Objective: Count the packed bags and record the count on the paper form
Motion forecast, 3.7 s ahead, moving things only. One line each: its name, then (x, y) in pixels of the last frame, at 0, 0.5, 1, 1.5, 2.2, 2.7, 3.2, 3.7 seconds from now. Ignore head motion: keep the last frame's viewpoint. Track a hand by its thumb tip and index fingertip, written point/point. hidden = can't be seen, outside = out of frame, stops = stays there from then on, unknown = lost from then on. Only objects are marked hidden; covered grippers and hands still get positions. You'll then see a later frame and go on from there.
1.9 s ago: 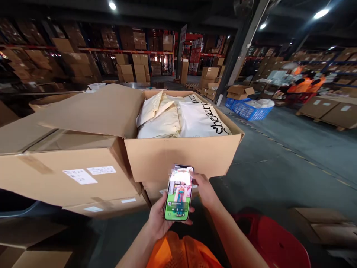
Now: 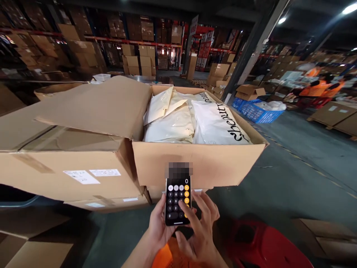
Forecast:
right hand: (183, 226)/(183, 203) (179, 230)/(178, 205) (193, 235)/(190, 211) (196, 236)/(192, 212) (189, 230)/(185, 208) (198, 235)/(192, 216) (191, 231)/(187, 211) (185, 237)/(181, 211)

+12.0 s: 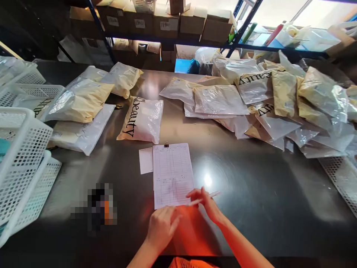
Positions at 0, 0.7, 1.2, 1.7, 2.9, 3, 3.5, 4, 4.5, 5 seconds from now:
clear pen: (203, 199) (197, 147) (187, 146) (186, 147) (186, 146) (186, 147) (187, 146) (192, 146) (195, 146) (189, 146)
left hand: (175, 213)/(173, 212) (190, 192)/(186, 175) (191, 192)/(186, 175) stops
right hand: (201, 187)/(188, 200) (182, 147)/(187, 150) (177, 145)/(181, 150) (177, 145)/(181, 151) (177, 146)/(181, 150) (177, 146)/(181, 150) (178, 146)/(182, 150) (180, 144)/(184, 149) (185, 140)/(188, 143) (178, 145)/(183, 150)

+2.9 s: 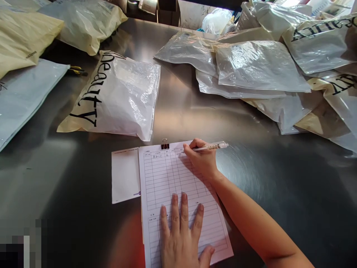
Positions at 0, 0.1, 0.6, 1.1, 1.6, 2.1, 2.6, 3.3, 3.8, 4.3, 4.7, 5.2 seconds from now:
clear pen: (205, 147) (205, 149) (207, 148) (221, 148) (231, 150) (212, 148) (209, 149) (209, 149) (207, 150) (209, 150) (217, 141) (218, 137)
right hand: (186, 145)/(194, 154) (186, 145)/(194, 154) (187, 145)/(194, 154) (193, 142)/(201, 152) (204, 135)/(211, 140) (188, 144)/(197, 154) (188, 145)/(196, 154) (188, 146)/(196, 154) (187, 146)/(195, 154) (188, 146)/(195, 154) (196, 137)/(204, 145) (206, 135)/(208, 144)

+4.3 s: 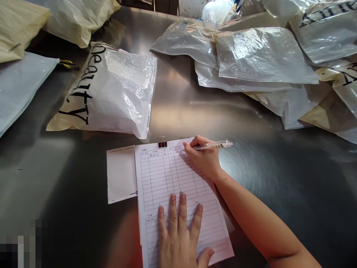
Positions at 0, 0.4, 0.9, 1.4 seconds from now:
clear pen: (208, 147) (217, 137) (218, 133) (214, 132)
right hand: (186, 143)/(194, 151) (195, 133)/(203, 142) (205, 131)/(207, 141) (197, 134)/(200, 135)

